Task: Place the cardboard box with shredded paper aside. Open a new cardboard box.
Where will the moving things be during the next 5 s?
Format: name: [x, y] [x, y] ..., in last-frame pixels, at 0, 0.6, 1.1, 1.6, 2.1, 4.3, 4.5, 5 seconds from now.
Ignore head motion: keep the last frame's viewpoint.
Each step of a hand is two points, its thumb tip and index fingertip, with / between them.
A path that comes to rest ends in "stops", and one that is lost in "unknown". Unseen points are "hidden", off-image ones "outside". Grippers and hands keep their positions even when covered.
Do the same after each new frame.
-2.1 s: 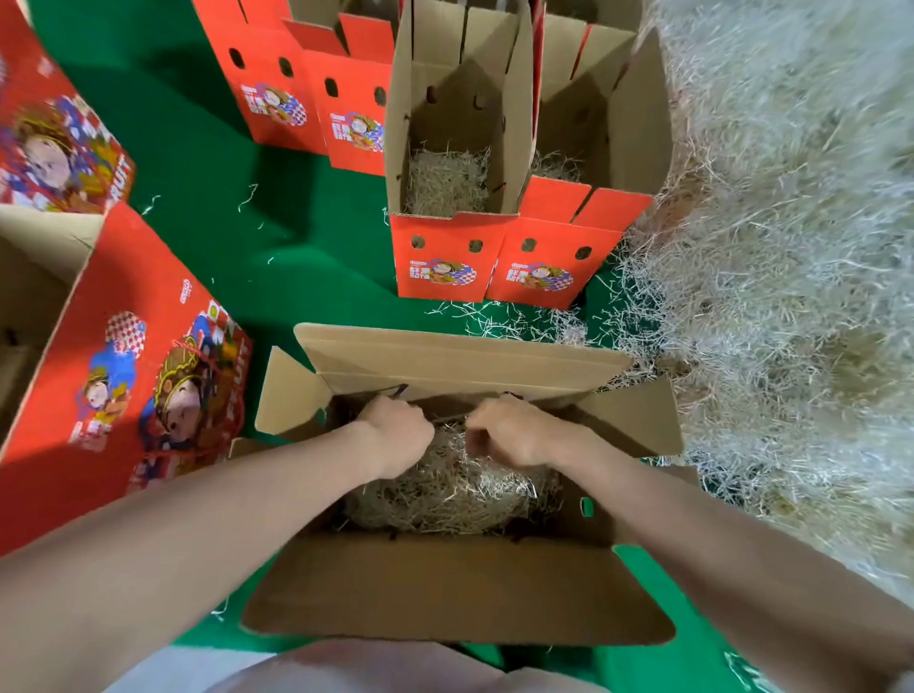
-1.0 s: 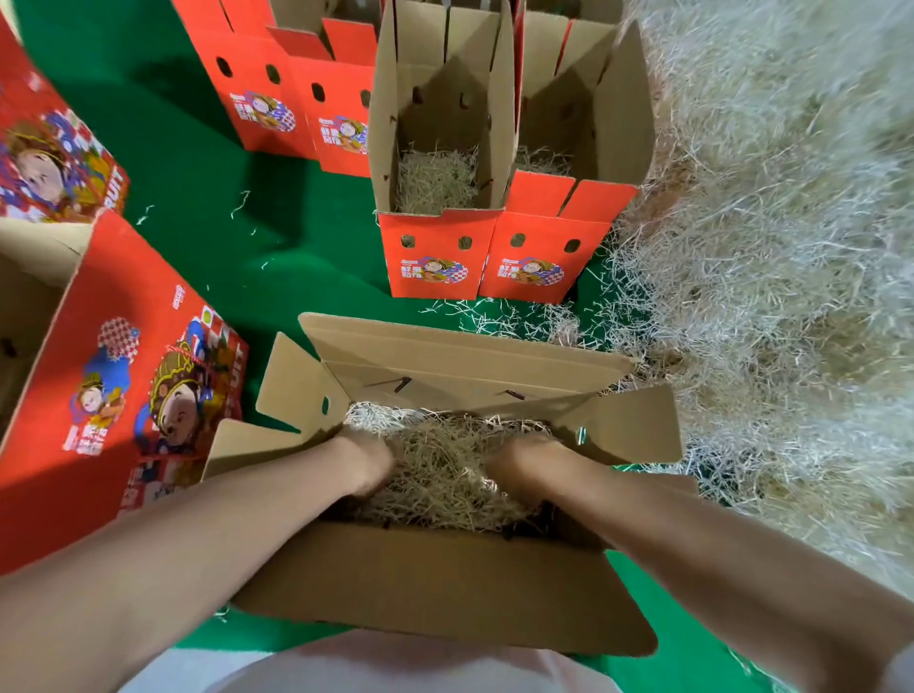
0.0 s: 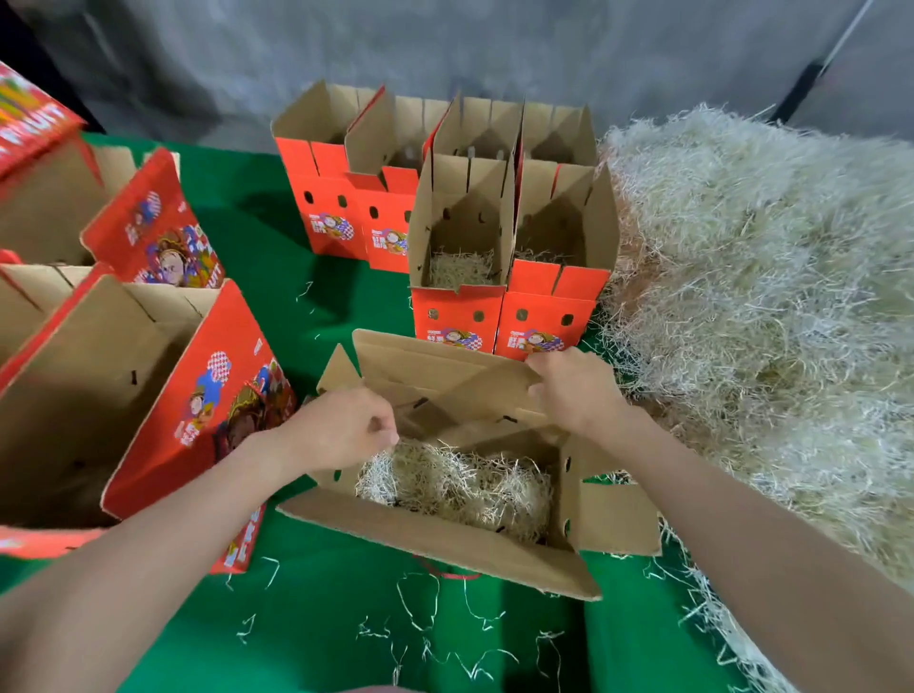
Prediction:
red cardboard fruit box: [464, 472] [410, 431] [345, 313] [350, 275] [370, 255] [361, 253] stops
small clump of shredded paper: [457, 486] [409, 438] [329, 319] [338, 254] [354, 225] hidden hidden hidden
left hand: [398, 430]/[392, 443] [393, 430]/[347, 403] [303, 307]/[299, 257] [290, 258]/[302, 258] [314, 225]/[337, 218] outside outside [269, 224]/[265, 193]
right hand: [539, 380]/[536, 377] [490, 430]/[470, 371] [406, 315]/[414, 298] [334, 341]/[339, 295] [357, 266]/[365, 268] outside [249, 16]/[238, 6] outside/[631, 85]

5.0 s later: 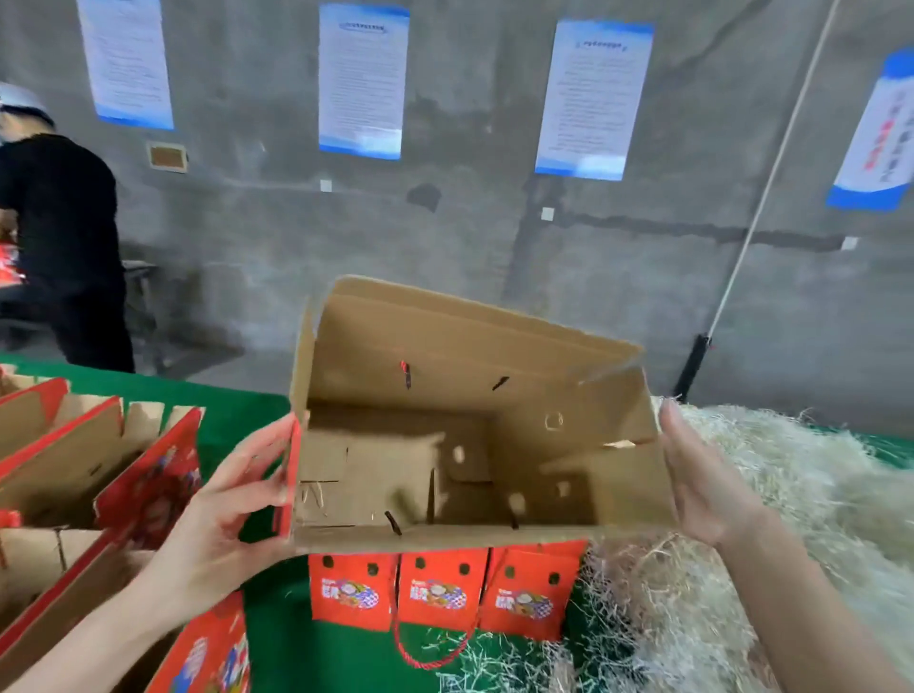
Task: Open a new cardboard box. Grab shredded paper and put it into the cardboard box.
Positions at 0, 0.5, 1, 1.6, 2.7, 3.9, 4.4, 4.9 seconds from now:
red cardboard fruit box: [471, 429] [520, 687] outside outside [749, 690] stops
large bunch of shredded paper: hidden hidden hidden hidden [852, 550] [742, 534] [748, 518] [720, 494]
left hand: [332, 543]/[336, 521] [371, 661]/outside [351, 690]/outside [366, 680]/[371, 608] outside/[782, 508] [724, 491]/[725, 486] [737, 485]/[748, 483] [708, 468]/[716, 466]
right hand: [645, 402]/[583, 428] [634, 643]/[631, 635] outside outside/[612, 677] [871, 542]/[879, 503] [846, 604]/[833, 590] [795, 587]/[808, 607] [823, 556]/[826, 482]

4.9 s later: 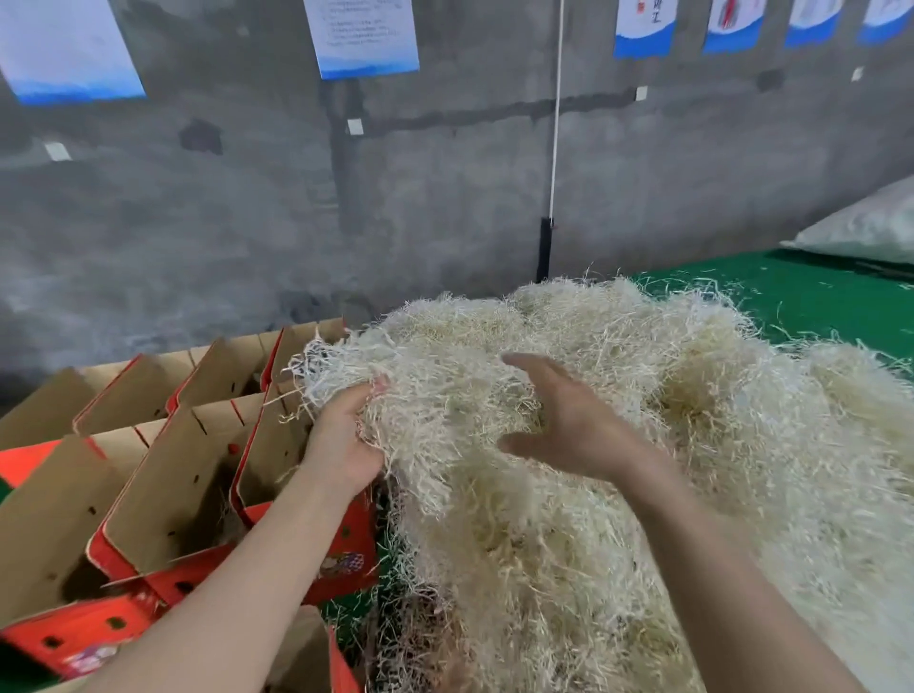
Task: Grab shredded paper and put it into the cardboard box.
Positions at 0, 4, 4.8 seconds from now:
large bunch of shredded paper: [407, 407] [427, 405] [427, 379]
left hand: [389, 384]/[399, 378] [368, 407]/[380, 417] [391, 394]/[373, 388]
right hand: [502, 435]/[501, 356] [555, 390]/[573, 365] [543, 446]/[527, 437]

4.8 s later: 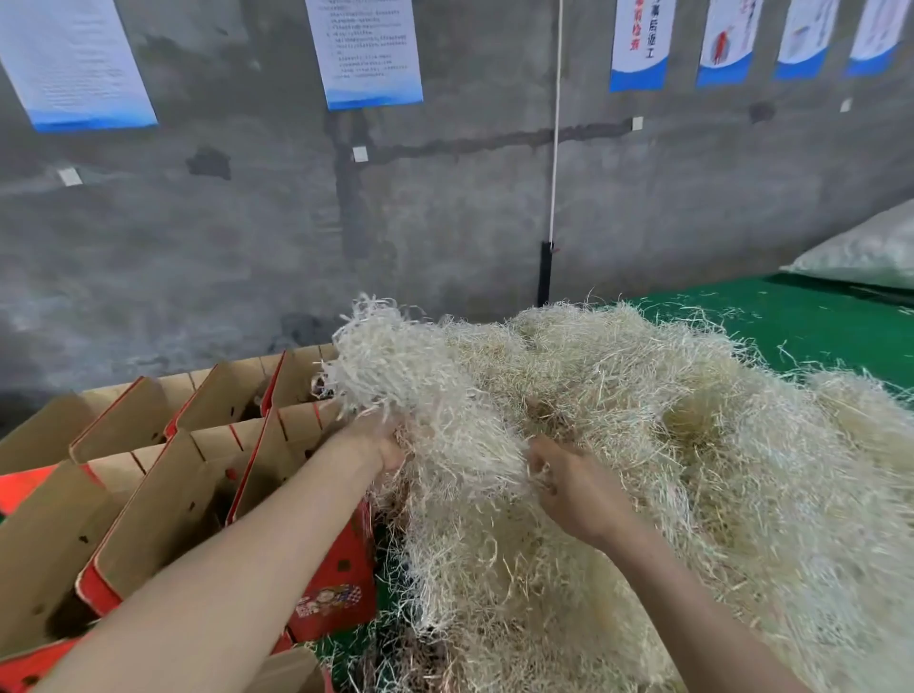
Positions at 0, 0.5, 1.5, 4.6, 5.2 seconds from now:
large bunch of shredded paper: [428, 407] [436, 379] [421, 364] [447, 467] [375, 302]
left hand: [393, 422]/[374, 415] [492, 459]/[475, 419] [408, 373]/[422, 376] [431, 500]/[428, 476] [393, 345]/[375, 341]
right hand: [547, 477]/[531, 467] [469, 411]/[484, 342] [495, 459]/[496, 442] [517, 418]/[503, 421] [553, 481]/[538, 476]

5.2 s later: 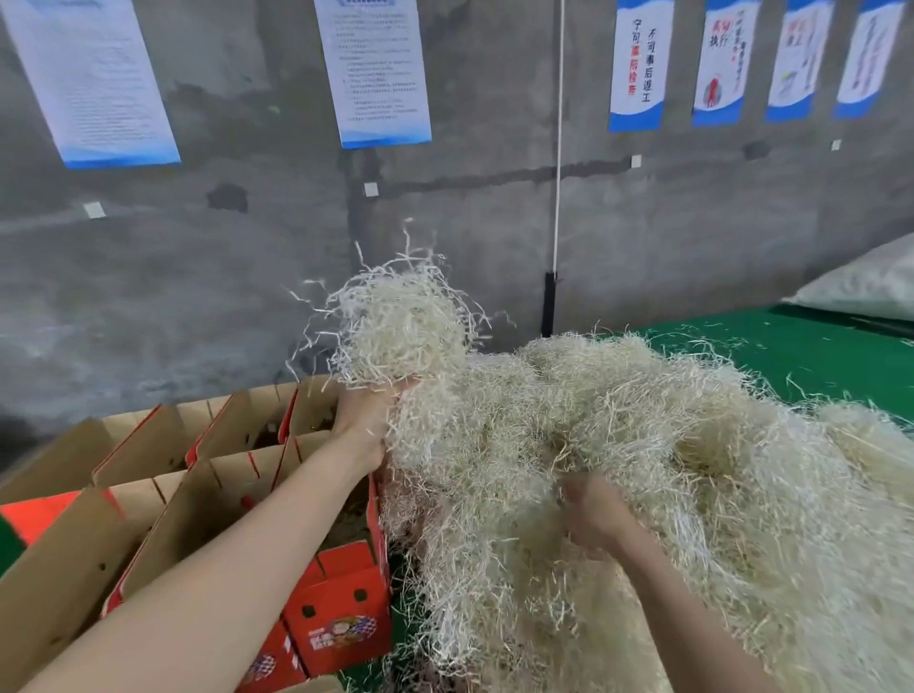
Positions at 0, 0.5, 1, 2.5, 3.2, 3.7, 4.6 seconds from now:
large bunch of shredded paper: [404, 336] [315, 523] outside outside outside outside outside
left hand: [421, 376]/[402, 372] [292, 531]/[300, 525] outside outside outside outside outside
right hand: [572, 510]/[557, 505] [297, 460]/[309, 355] outside outside outside outside outside

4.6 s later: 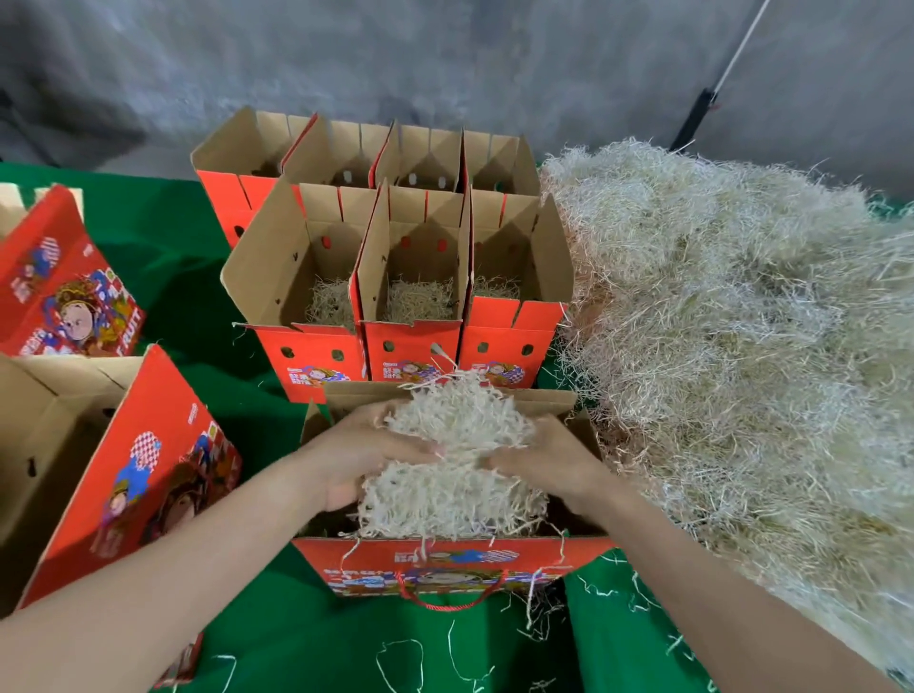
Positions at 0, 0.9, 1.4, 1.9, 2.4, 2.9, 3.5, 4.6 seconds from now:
large bunch of shredded paper: [454, 464] [468, 461] [455, 468] [458, 460] [447, 470] [453, 462] [461, 439] [453, 443]
left hand: [448, 455]/[409, 402] [404, 445]/[410, 409] [390, 452]/[409, 407] [386, 422]/[383, 414] [434, 440]/[438, 395] [389, 409]/[371, 411] [411, 494]/[428, 420] [453, 471]/[435, 400]
right hand: [473, 462]/[477, 458] [506, 448]/[531, 406] [502, 435]/[545, 394] [529, 428]/[571, 391] [448, 449]/[472, 436] [525, 412]/[550, 409] [495, 474]/[494, 428] [467, 472]/[456, 422]

